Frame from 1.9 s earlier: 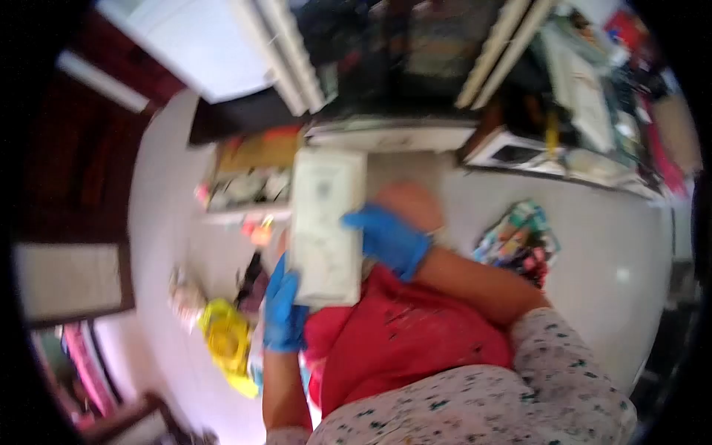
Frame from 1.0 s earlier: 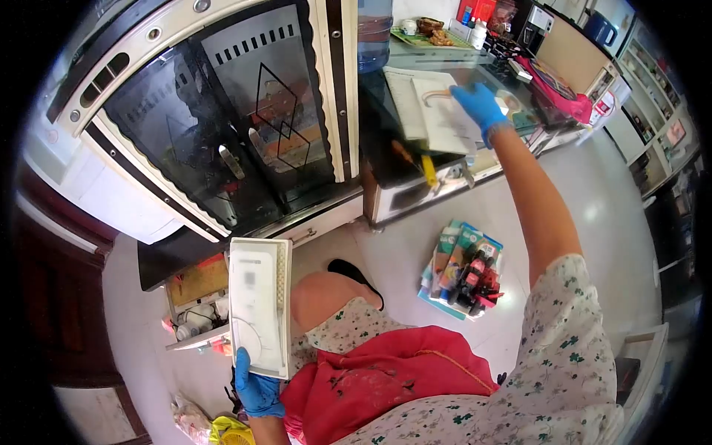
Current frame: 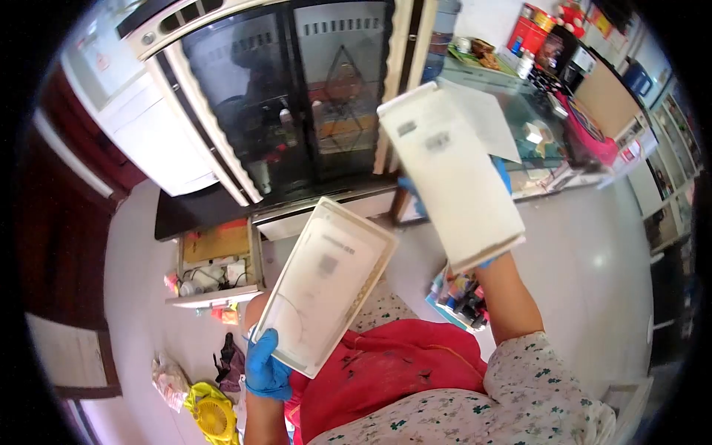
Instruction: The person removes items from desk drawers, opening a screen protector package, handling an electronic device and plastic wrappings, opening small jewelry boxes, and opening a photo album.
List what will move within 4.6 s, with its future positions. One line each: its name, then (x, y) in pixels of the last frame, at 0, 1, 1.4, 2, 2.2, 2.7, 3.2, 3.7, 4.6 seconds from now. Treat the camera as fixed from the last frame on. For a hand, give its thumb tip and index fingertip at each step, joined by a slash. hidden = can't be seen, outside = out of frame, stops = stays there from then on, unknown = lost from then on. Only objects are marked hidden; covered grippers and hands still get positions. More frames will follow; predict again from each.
white packaging tray with wrapped contents: (325, 286) (281, 352) (268, 377) stops
white cardboard box with barcode: (451, 176) (379, 241) (362, 265) (305, 324) (304, 321) (296, 321) (313, 306) (325, 288) (324, 291)
left hand: (272, 337)/(279, 311) (249, 363)/(258, 351) (240, 357)/(235, 341) (238, 344)/(239, 335) (234, 340)/(236, 328) (229, 348)/(233, 333) (256, 358)/(232, 337) (272, 350)/(264, 328) (251, 329)/(236, 311)
right hand: (496, 154)/(449, 137) (384, 242)/(350, 248) (348, 281)/(342, 260) (378, 251)/(345, 268) (359, 283)/(344, 276) (345, 287)/(329, 251) (352, 254)/(341, 229) (361, 253)/(349, 241) (362, 248)/(354, 229)

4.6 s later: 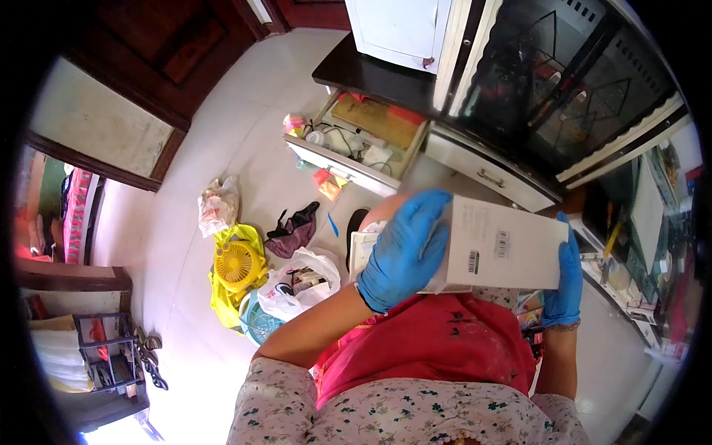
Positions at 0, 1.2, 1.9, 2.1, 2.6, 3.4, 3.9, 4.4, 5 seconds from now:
white packaging tray with wrapped contents: (384, 265) (413, 260) (407, 227) (409, 239) (432, 246) (441, 241) (452, 246) (455, 227) (456, 234)
white cardboard box with barcode: (501, 245) (529, 242) (525, 251) (524, 254) (531, 259) (527, 260) (519, 262) (530, 242) (514, 247)
left hand: (438, 228)/(451, 202) (379, 247)/(378, 236) (348, 218)/(347, 202) (350, 221)/(350, 207) (395, 242)/(358, 196) (444, 271)/(472, 230) (453, 277)/(477, 219) (399, 190)/(392, 160) (438, 219)/(427, 173)
right hand: (568, 242)/(561, 220) (578, 253)/(573, 237) (579, 251)/(577, 232) (577, 251)/(574, 234) (577, 254)/(574, 239) (576, 252)/(572, 237) (570, 252)/(567, 237) (578, 244)/(574, 229) (570, 244)/(566, 223)

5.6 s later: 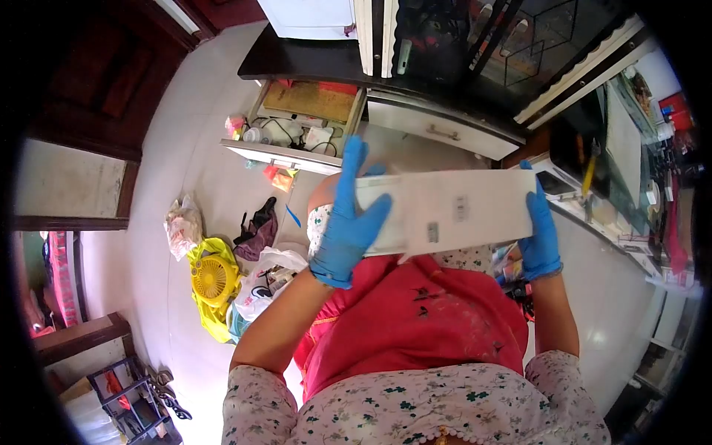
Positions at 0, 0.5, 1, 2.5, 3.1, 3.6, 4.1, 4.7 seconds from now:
white packaging tray with wrapped contents: (380, 214) (388, 194) hidden hidden hidden hidden hidden hidden
white cardboard box with barcode: (465, 209) (457, 195) (455, 182) (491, 236) (496, 240) (509, 240) (645, 168) (631, 144)
left hand: (380, 197)/(355, 144) (371, 147)/(375, 128) (385, 157)/(389, 145) (460, 201)/(474, 183) (463, 184)/(481, 173) (480, 216)/(502, 182) (407, 168)/(412, 135) (268, 183)/(270, 172)
right hand: (535, 194)/(527, 169) (522, 199)/(509, 187) (528, 193)/(508, 182) (529, 210)/(540, 188) (549, 199)/(540, 181) (547, 229)/(541, 199) (650, 215)/(647, 205) (539, 156)/(520, 142)

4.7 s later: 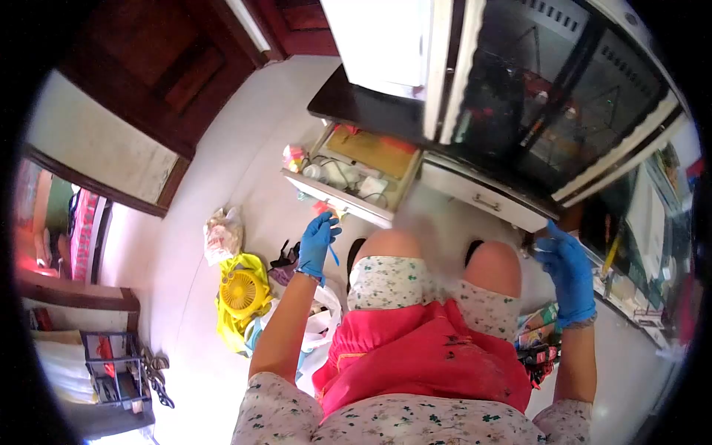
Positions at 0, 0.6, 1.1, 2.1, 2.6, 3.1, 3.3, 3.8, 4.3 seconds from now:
white cylindrical device with black cord: (313, 172) (312, 174) (319, 164) hidden (326, 142) (372, 212) (374, 213) (362, 222) (378, 198)
left hand: (328, 223)/(331, 214) (310, 162)/(301, 158) (324, 167)/(311, 157) unknown
right hand: (566, 243)/(553, 228) (432, 180)/(420, 181) (416, 179)/(404, 183) (397, 176)/(392, 185) (416, 181)/(388, 205) (432, 177)/(398, 200) (431, 178)/(399, 201) (413, 201)/(394, 198) (412, 205)/(397, 192)

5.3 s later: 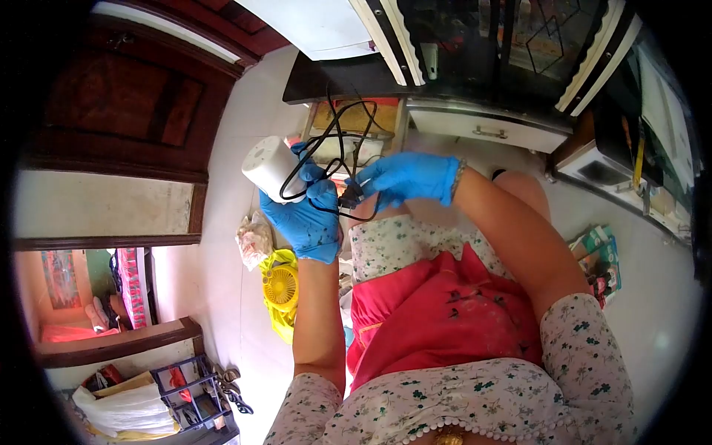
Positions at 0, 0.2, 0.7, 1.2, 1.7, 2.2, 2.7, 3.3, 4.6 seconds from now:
white cylindrical device with black cord: (275, 169) (278, 168) (296, 165) (305, 171) (231, 166) (201, 192) (241, 150) (263, 106) (317, 163)
left hand: (261, 179)/(289, 146) (267, 179)/(292, 147) (280, 173)/(309, 146) (282, 178)/(310, 152) (216, 181)/(255, 123) (204, 193)/(213, 150) (239, 159)/(254, 116) (210, 132)/(283, 61) (325, 195)/(240, 146)
right hand: (371, 184)/(357, 186) (372, 178)/(356, 179) (375, 174)/(363, 179) (404, 165)/(382, 167) (572, 184)/(556, 184) unknown

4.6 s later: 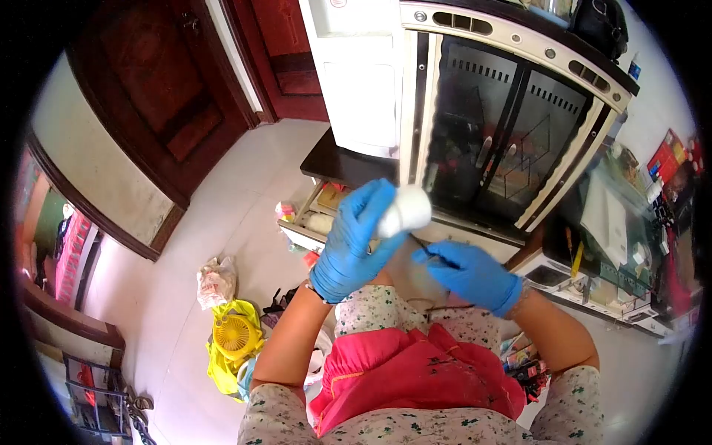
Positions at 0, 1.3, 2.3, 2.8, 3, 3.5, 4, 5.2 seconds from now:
white cylindrical device with black cord: (403, 211) (407, 275) (410, 247) (409, 286) (428, 279) (436, 263) (488, 239) (487, 231)
white drawer with metal handle: (467, 240) (467, 240) (467, 240) (467, 240) (467, 240) (467, 240) (467, 240) (445, 254)
left hand: (394, 232)/(382, 182) (396, 277)/(400, 242) (382, 250)/(391, 230) (404, 290)/(411, 262) (409, 279)/(418, 261) (423, 261)/(420, 249) (461, 251)/(458, 237) (455, 269)/(447, 262)
right hand: (425, 278)/(419, 277) (438, 235)/(438, 229) (425, 255)/(416, 250) (435, 274)/(441, 267) (433, 260)/(423, 254) (450, 257)/(435, 257) (502, 228)/(491, 223) (501, 223)/(492, 225)

